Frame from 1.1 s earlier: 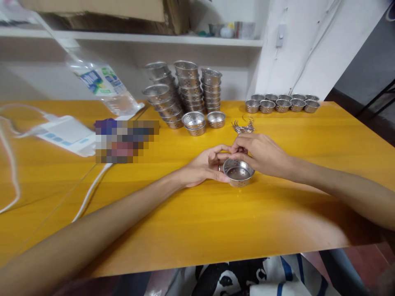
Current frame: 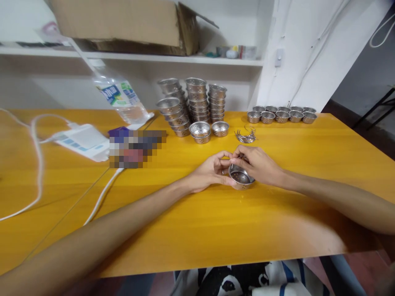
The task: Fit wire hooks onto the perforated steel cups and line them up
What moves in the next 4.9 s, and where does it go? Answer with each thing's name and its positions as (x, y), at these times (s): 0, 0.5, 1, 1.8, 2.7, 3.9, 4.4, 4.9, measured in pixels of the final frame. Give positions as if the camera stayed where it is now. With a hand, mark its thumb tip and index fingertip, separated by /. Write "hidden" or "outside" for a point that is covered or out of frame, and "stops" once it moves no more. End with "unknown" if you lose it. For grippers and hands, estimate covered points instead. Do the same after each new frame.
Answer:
perforated steel cup: (241, 176) (242, 174) (243, 169) (225, 167) (224, 169) hidden (308, 123) (307, 123)
curved wire hook: (238, 157) (238, 158) (240, 157) (227, 157) (224, 159) hidden hidden hidden
left hand: (236, 185)/(234, 162) (239, 183)/(233, 162) (236, 167)/(232, 163) (226, 167)/(230, 159) (226, 175)/(228, 163) (235, 168)/(232, 151) (234, 169)/(231, 154) (235, 168)/(233, 155)
right hand: (229, 160)/(233, 161) (232, 159)/(233, 161) (241, 141)/(236, 153) (230, 157)/(235, 164) (228, 164)/(233, 165) unknown

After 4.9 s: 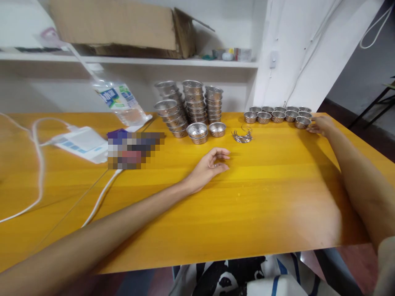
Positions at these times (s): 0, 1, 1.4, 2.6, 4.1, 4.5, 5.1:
perforated steel cup: (197, 131) (197, 132) (196, 132) (245, 168) (237, 165) stops
curved wire hook: hidden hidden (244, 133) (245, 153) (232, 151) stops
left hand: (231, 168)/(229, 155) (197, 137)/(196, 136) (198, 138)/(195, 137) (235, 180)/(238, 167) (234, 176)/(228, 164) (234, 174)/(227, 164) (235, 172)/(227, 163)
right hand: (314, 119)/(312, 120) (247, 133)/(246, 135) (247, 134)/(244, 136) (251, 150)/(254, 156) (239, 147)/(240, 153) (240, 144)/(242, 150) (237, 147)/(239, 152)

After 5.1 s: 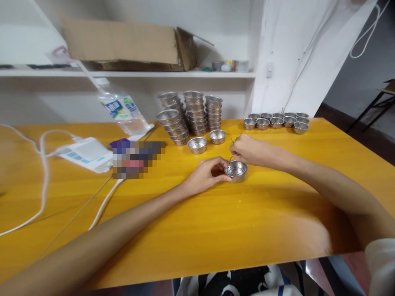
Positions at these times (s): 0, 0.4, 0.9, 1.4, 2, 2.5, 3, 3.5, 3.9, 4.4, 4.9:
perforated steel cup: (237, 171) (236, 171) (233, 170) (224, 161) (244, 168) (242, 168) (244, 167) (244, 167) (252, 165) (294, 129) (291, 129)
curved wire hook: (231, 157) (232, 157) (229, 156) (220, 153) (254, 166) (254, 165) (252, 165) hidden hidden hidden hidden
left hand: (235, 179)/(228, 170) (235, 179)/(228, 170) (235, 179)/(234, 165) (230, 177)/(228, 154) (252, 178)/(244, 160) (249, 176)/(245, 159) (249, 177)/(247, 158) (250, 181)/(242, 156) (248, 180)/(246, 156) (240, 177)/(242, 165) (240, 178)/(242, 167)
right hand: (237, 153)/(239, 158) (237, 152)/(240, 158) (232, 153)/(226, 156) (219, 152)/(219, 152) (252, 164)/(254, 173) (250, 166)/(254, 174) (250, 167)/(254, 174) (252, 163)/(253, 156) (253, 161)/(256, 156) (295, 128)/(305, 129) (296, 123)/(300, 123)

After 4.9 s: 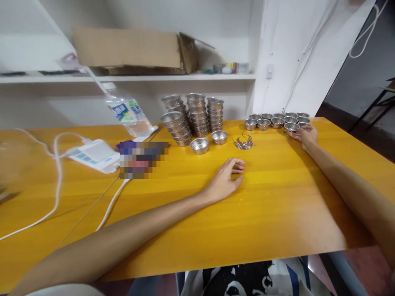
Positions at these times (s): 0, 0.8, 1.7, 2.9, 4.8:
perforated steel cup: (200, 146) (200, 146) (200, 146) (200, 146) (240, 168)
left hand: (241, 177)/(244, 167) (241, 178)/(245, 170) (241, 179)/(246, 171) (241, 179)/(246, 171) (247, 178)/(242, 159)
right hand: (296, 123)/(301, 123) (305, 132)/(307, 132) (298, 133)/(298, 127) (294, 133)/(290, 128) (245, 139)/(246, 136)

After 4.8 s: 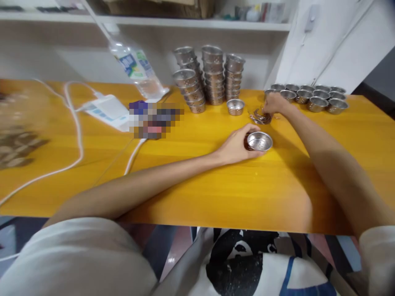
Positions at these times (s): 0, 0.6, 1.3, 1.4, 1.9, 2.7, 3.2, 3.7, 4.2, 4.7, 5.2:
perforated steel cup: (259, 143) (263, 145) (263, 138) (263, 138) (267, 146) (267, 147) (264, 146) (270, 150) (267, 148) stops
curved wire hook: (264, 115) (275, 101) (256, 121) (254, 118) (284, 140) (287, 140) (280, 144) (277, 144) (272, 148) (271, 150) (271, 151)
left hand: (264, 154)/(261, 133) (262, 161)/(263, 132) (259, 149)/(258, 125) (259, 148)/(258, 125) (261, 155)/(263, 136) (261, 148)/(266, 141) (260, 136)/(268, 136) (268, 168)/(272, 143) (268, 168)/(271, 144) (265, 164)/(267, 142) (265, 165)/(268, 143)
right hand: (263, 113)/(264, 110) (271, 102)/(273, 101) (249, 115)/(250, 113) (255, 116)/(255, 116) (281, 141)/(281, 135) (279, 144)/(270, 152) (275, 142)/(271, 155) (272, 144)/(277, 157) (271, 150)/(268, 156) (275, 148)/(267, 158) (271, 148)/(269, 160)

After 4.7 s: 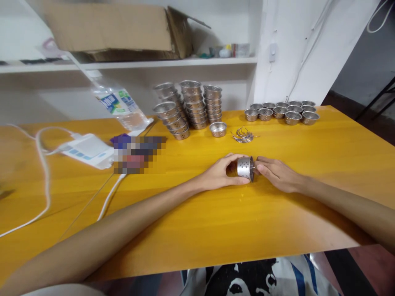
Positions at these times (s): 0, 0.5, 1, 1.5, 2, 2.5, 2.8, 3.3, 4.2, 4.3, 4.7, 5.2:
perforated steel cup: (246, 168) (246, 169) (246, 170) (247, 170) (247, 170) (245, 159) (245, 160) (247, 163) (255, 142) (266, 127) (277, 115) (278, 119)
left hand: (250, 183)/(250, 160) (250, 184)/(251, 160) (250, 187)/(253, 161) (250, 187)/(253, 161) (250, 188)/(253, 160) (251, 176)/(248, 155) (250, 173)/(247, 156) (249, 178)/(249, 156) (245, 168)/(245, 147) (242, 167)/(244, 147) (240, 166)/(244, 152) (240, 167)/(244, 154)
right hand: (256, 166)/(252, 176) (252, 167)/(254, 177) (254, 165)/(263, 176) (252, 169)/(256, 178) (259, 163)/(259, 164) (259, 172)/(249, 162) (261, 172)/(248, 167) (260, 178)/(253, 175) (263, 150)/(261, 150) (269, 134)/(268, 135) (277, 121)/(276, 124) (278, 120)/(278, 126)

